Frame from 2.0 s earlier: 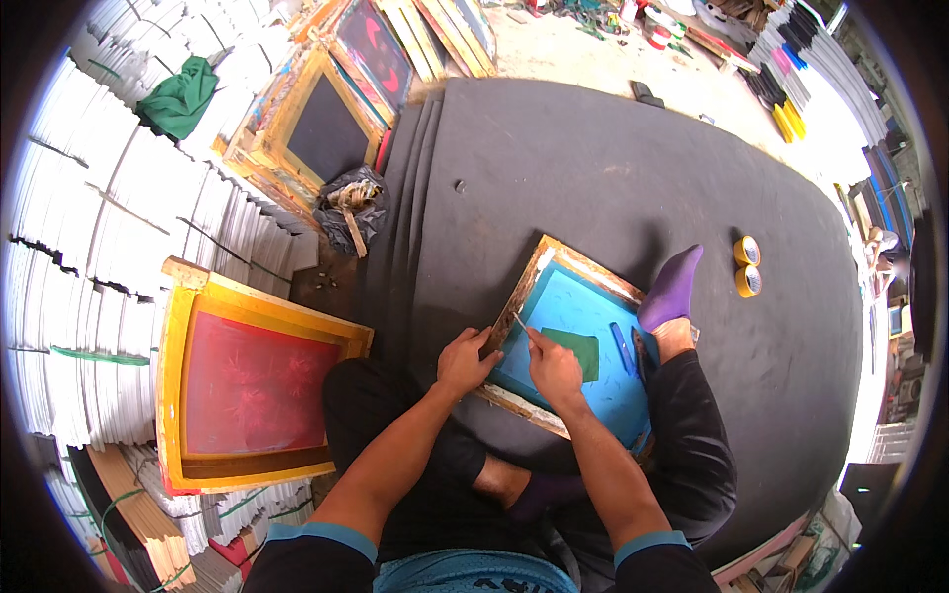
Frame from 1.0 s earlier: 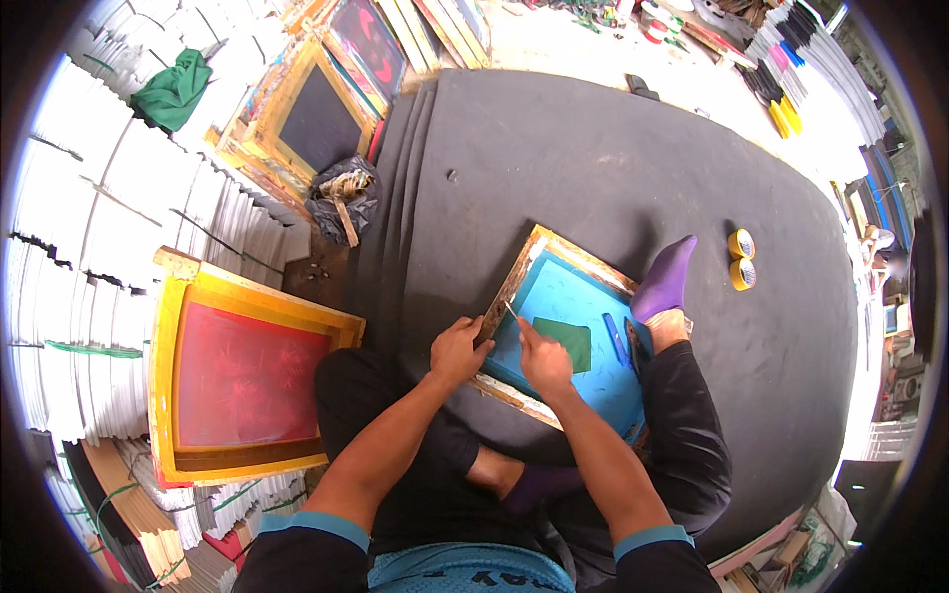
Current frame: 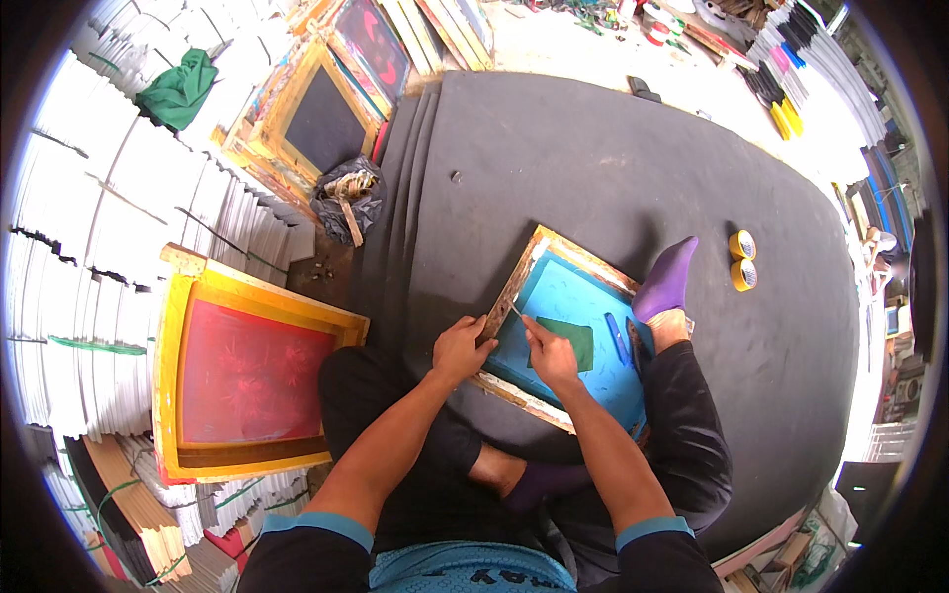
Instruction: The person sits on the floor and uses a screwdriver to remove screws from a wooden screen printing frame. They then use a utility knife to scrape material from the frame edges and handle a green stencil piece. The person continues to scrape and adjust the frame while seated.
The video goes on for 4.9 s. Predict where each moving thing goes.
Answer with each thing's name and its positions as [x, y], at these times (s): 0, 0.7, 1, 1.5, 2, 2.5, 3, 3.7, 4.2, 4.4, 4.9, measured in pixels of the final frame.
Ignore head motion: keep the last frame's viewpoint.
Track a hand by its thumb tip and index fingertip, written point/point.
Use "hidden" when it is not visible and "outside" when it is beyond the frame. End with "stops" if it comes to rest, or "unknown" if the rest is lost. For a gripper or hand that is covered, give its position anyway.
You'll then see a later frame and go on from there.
screwdriver: [523, 317] [530, 314] [526, 311] [519, 311] [524, 310] [529, 306] [529, 298] [524, 298] [525, 299] [523, 296] [539, 292]
right hand: [525, 331]/[524, 314] [534, 327]/[531, 313] [531, 324]/[528, 312] [521, 327]/[519, 320] [527, 320]/[526, 306] [535, 319]/[534, 308] [535, 311]/[532, 299] [529, 311]/[527, 299] [530, 309]/[527, 299] [525, 310]/[526, 297] [544, 302]/[542, 289]

